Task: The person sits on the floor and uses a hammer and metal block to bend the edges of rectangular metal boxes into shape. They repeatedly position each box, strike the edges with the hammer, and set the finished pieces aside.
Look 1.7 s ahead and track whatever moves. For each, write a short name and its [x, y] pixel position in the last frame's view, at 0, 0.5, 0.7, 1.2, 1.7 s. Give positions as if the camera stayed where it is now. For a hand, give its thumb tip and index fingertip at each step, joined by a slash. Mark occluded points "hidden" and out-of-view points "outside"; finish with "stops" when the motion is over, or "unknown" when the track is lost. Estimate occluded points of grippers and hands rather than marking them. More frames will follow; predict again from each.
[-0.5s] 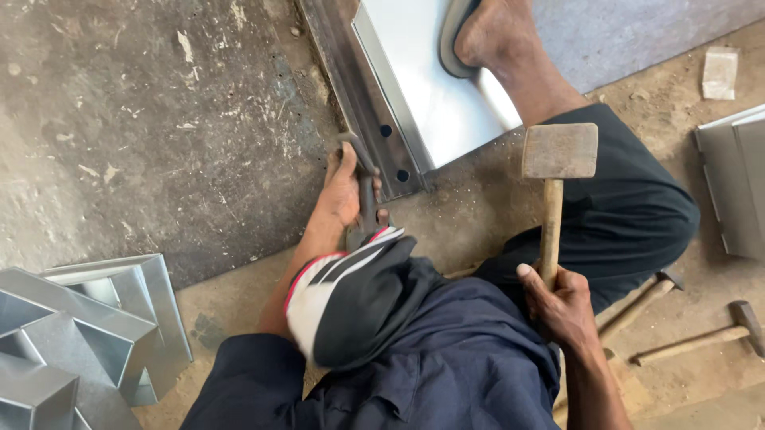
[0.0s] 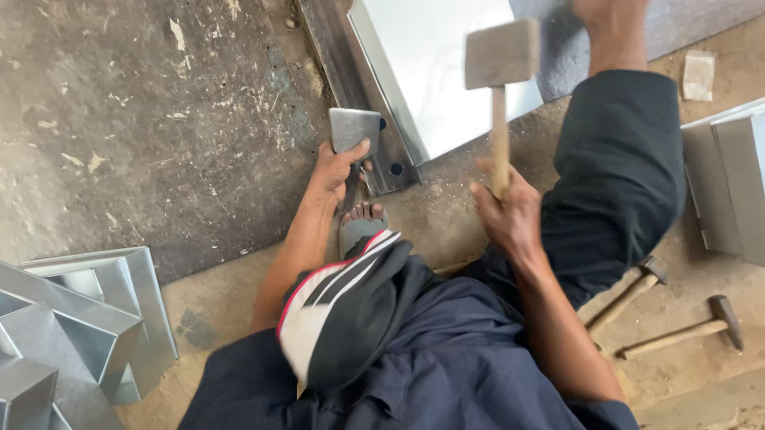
wooden mallet: [500, 93] [438, 66] [514, 78] [503, 178] [503, 178]
dark metal block with handle: [354, 137] [359, 115] [372, 119] [358, 201] [300, 174]
shiny sheet metal box: [442, 66] [454, 49] [470, 59] [470, 77] [473, 76]
left hand: [367, 141]/[366, 136] [358, 109]/[360, 103] [369, 118]/[373, 109] [350, 188]/[355, 184] [375, 149]/[359, 123]
right hand: [476, 189]/[484, 168] [433, 158]/[443, 131] [478, 161]/[490, 148] [525, 178]/[564, 148] [543, 101]/[564, 84]

